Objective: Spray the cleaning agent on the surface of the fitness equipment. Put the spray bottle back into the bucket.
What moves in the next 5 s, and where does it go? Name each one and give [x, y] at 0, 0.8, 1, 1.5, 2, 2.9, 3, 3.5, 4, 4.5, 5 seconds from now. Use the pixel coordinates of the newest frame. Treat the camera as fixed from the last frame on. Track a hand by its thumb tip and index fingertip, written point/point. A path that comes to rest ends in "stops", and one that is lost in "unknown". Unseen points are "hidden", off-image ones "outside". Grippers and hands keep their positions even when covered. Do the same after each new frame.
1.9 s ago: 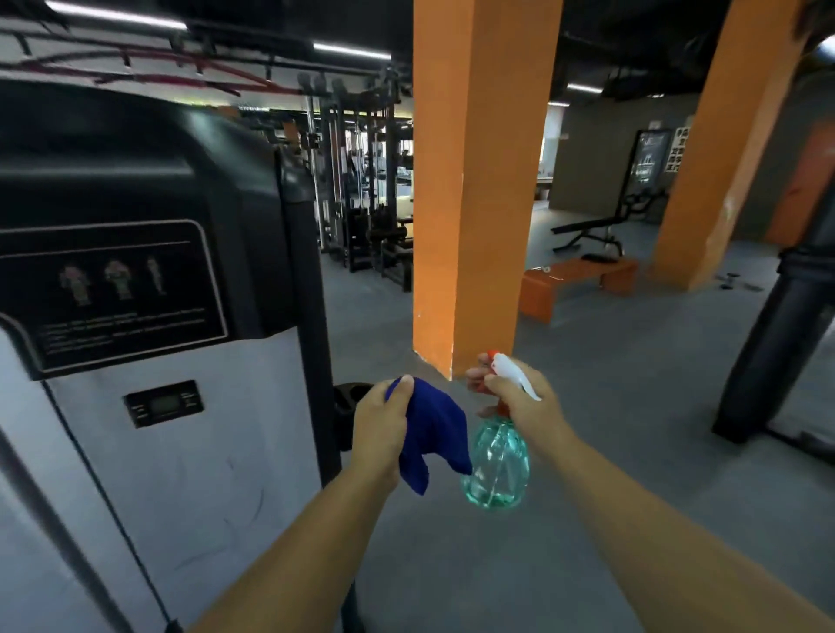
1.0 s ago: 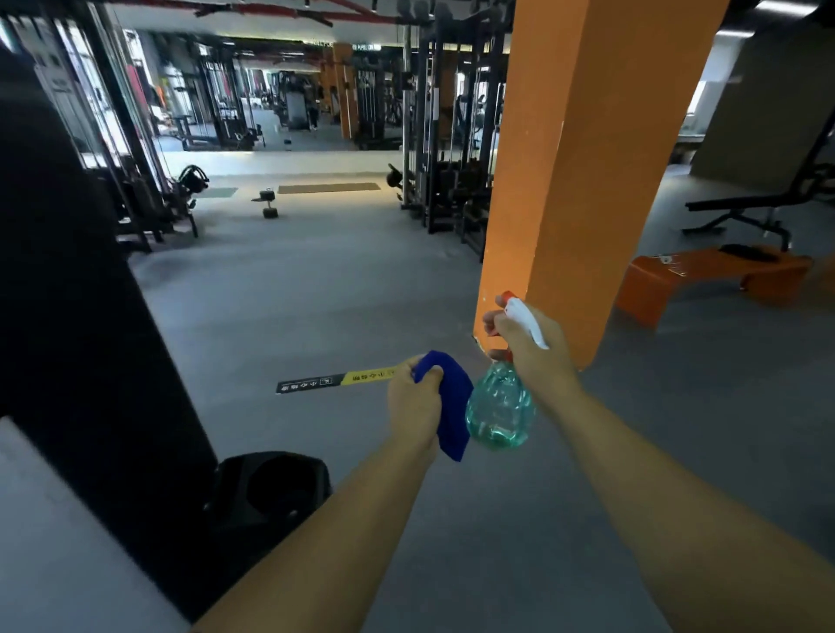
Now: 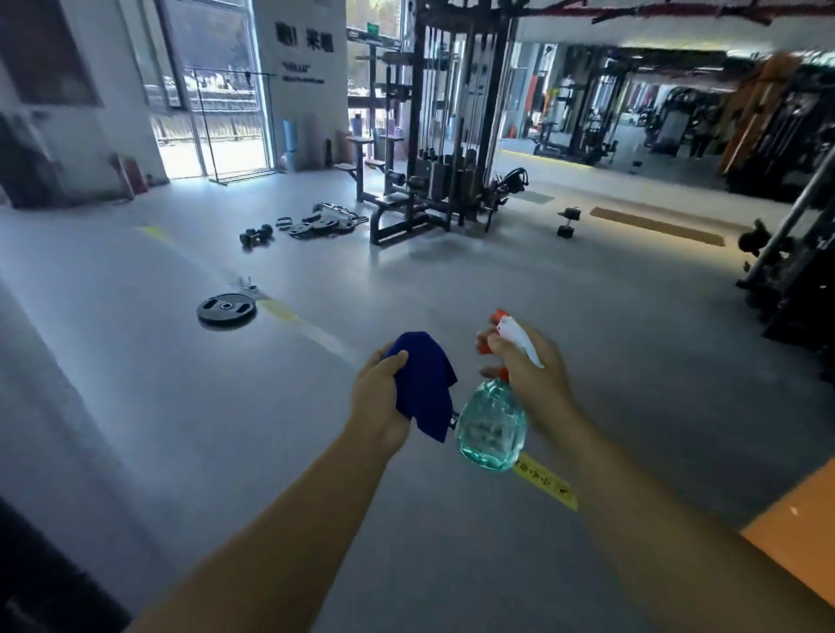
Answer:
green spray bottle: [494, 409] [335, 245] [285, 222] [139, 215] [30, 264] [34, 413] [39, 422] [45, 448] [46, 446] [54, 438] [54, 438]
blue towel: [425, 382] [307, 250] [260, 240] [128, 259] [35, 287] [2, 408] [6, 419] [6, 444] outside outside outside
left hand: [408, 362]/[408, 349] [295, 245]/[294, 237] [246, 235]/[242, 230] [114, 253]/[109, 263] [29, 288]/[10, 291] [3, 411]/outside [6, 421]/outside [7, 446]/outside outside outside outside
right hand: [493, 336]/[489, 321] [319, 209]/[318, 205] [266, 193]/[273, 194] [116, 196]/[122, 204] [3, 257]/[6, 265] [33, 412]/[20, 420] [38, 421]/[24, 430] [34, 450]/[39, 452] [29, 450]/[31, 456] outside outside

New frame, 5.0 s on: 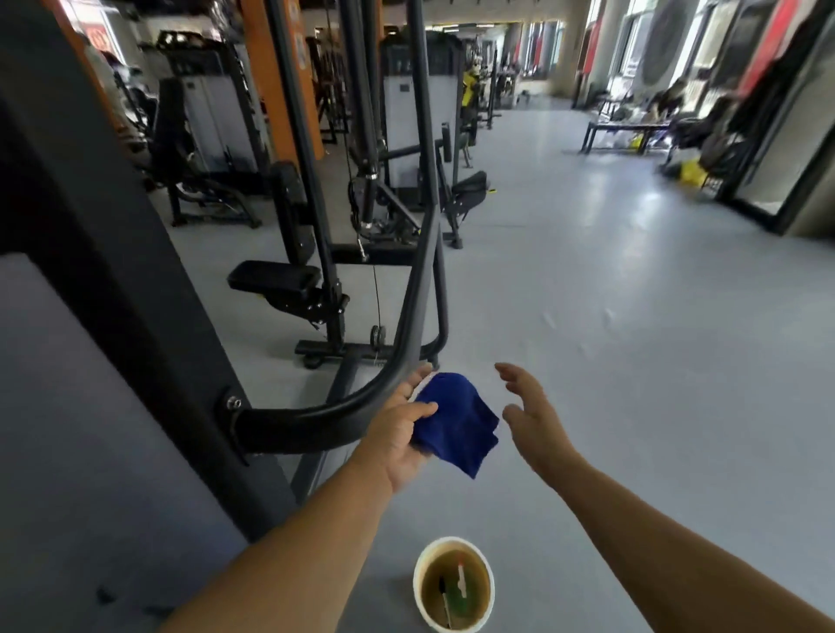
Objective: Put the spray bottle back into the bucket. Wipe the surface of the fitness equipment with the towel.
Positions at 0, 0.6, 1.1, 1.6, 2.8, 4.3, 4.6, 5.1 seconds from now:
blue towel: [455, 420] outside outside outside outside outside outside outside
left hand: [440, 411]/[436, 373] outside outside outside outside outside outside outside
right hand: [505, 417]/[492, 372] outside outside outside outside outside outside outside

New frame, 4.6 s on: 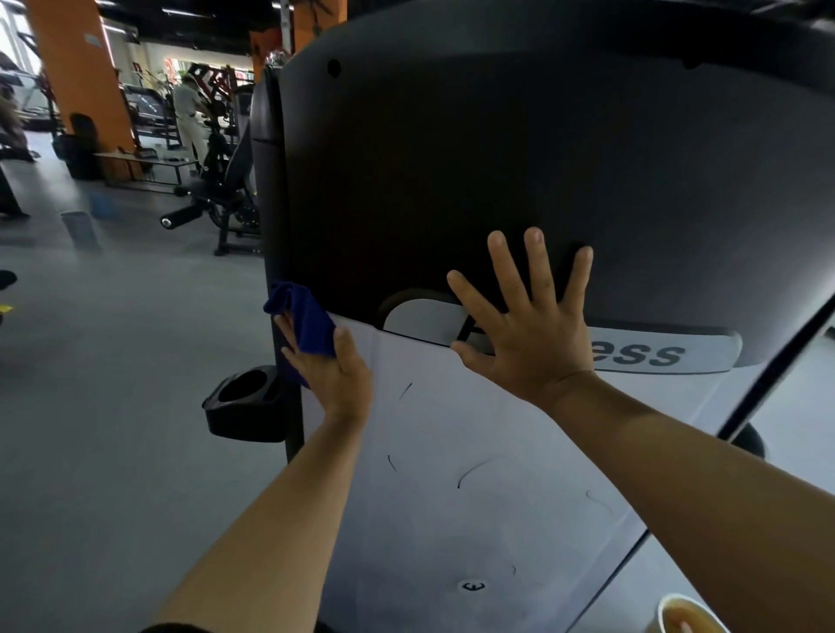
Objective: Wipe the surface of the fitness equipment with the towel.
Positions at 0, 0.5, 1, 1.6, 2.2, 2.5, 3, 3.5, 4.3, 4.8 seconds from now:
blue towel: [303, 326] [331, 339] [367, 366] [443, 372] [559, 394] [616, 409] [696, 398] [733, 390] [744, 393] [684, 425]
left hand: [340, 323]/[286, 317] [358, 328]/[297, 317] [395, 352]/[327, 345] [477, 355]/[400, 343] [601, 368]/[513, 370] [663, 381]/[572, 382] [749, 409]/[698, 372] [729, 422]/[769, 370] [680, 389]/[719, 345] [657, 384]/[696, 344]
right hand: [455, 334]/[461, 261] [475, 331]/[466, 272] [524, 335]/[512, 280] [596, 336]/[589, 288] [686, 353]/[684, 301] [728, 371]/[731, 315] [821, 397]/[823, 339] [809, 423]/[784, 392] [717, 393]/[765, 365] [674, 419]/[706, 406]

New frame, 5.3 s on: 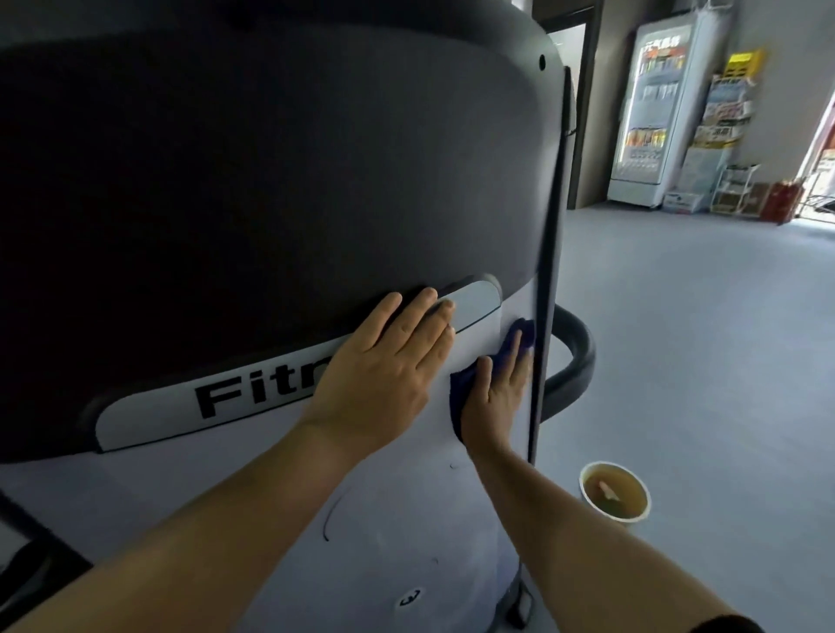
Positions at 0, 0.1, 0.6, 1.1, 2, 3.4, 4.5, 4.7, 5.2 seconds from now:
blue towel: [489, 375] [473, 390] [509, 361] [463, 400] [377, 456] [158, 514] [135, 539] [124, 542] [131, 548]
left hand: [433, 363]/[446, 310] [432, 365]/[445, 311] [431, 356]/[445, 310] [399, 375]/[420, 322] [328, 414]/[352, 360] [41, 483]/[36, 442] [99, 573]/[53, 548] [88, 567]/[56, 536] [70, 594]/[51, 553]
right hand: [484, 360]/[518, 333] [468, 382]/[509, 356] [524, 339]/[551, 333] [453, 386]/[495, 356] [351, 448]/[415, 417] [113, 552]/[86, 499] [95, 577]/[70, 528] [70, 582]/[60, 522] [98, 584]/[70, 542]

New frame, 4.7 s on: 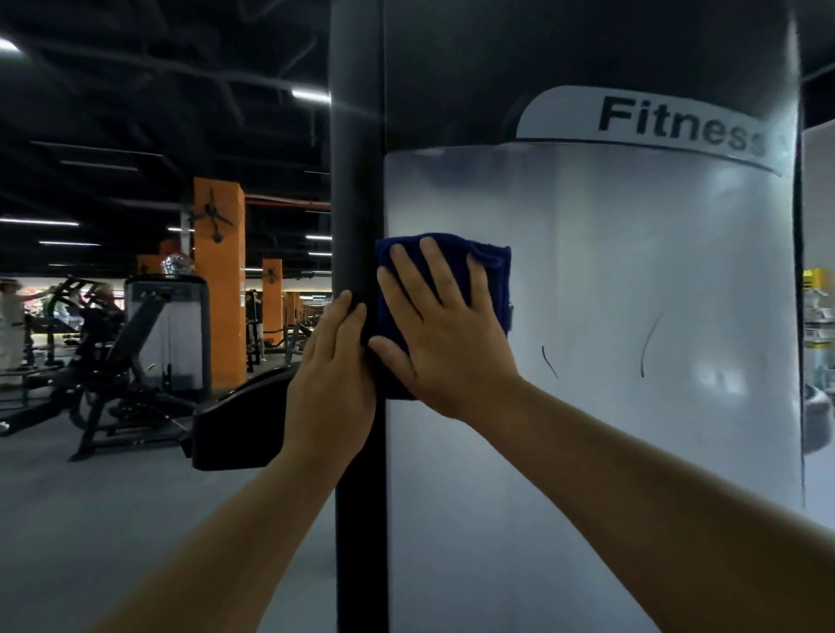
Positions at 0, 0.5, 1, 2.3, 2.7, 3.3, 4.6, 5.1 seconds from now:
blue towel: [442, 300] [424, 333] [492, 343] [718, 344] [772, 345] [772, 364] [674, 389] [686, 332]
left hand: [369, 353]/[355, 308] [366, 352]/[355, 314] [408, 354]/[367, 316] [566, 390]/[561, 336] [625, 410]/[619, 362] [590, 413]/[599, 396] [565, 458]/[564, 432] [563, 459]/[569, 432]
right hand: [380, 329]/[393, 265] [380, 366]/[377, 304] [457, 376]/[455, 305] [681, 367]/[695, 302] [747, 355]/[768, 305] [768, 342]/[800, 331] [635, 407]/[657, 353] [640, 340]/[675, 296]

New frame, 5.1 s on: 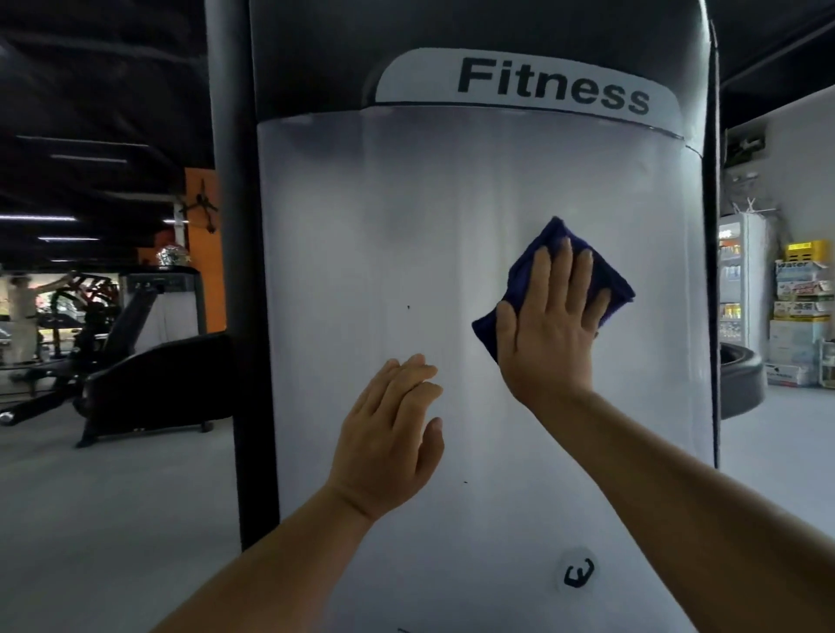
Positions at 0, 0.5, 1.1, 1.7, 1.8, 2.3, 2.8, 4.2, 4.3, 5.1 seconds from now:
blue towel: [553, 290] [320, 313] [384, 315] [569, 327] [600, 332] [679, 343] [703, 397] [484, 320] [466, 311] [302, 372]
left hand: [432, 413]/[431, 387] [269, 402]/[252, 371] [322, 386]/[296, 350] [429, 355]/[410, 308] [440, 355]/[416, 308] [440, 360]/[415, 309] [444, 357]/[420, 306] [380, 384]/[350, 334] [353, 396]/[324, 343] [269, 489]/[236, 436]
right hand: [509, 299]/[547, 256] [266, 354]/[276, 283] [356, 349]/[358, 279] [537, 350]/[558, 292] [567, 352]/[591, 297] [676, 343]/[693, 315] [701, 373]/[709, 356] [394, 378]/[464, 270] [372, 364]/[443, 264] [253, 399]/[253, 338]

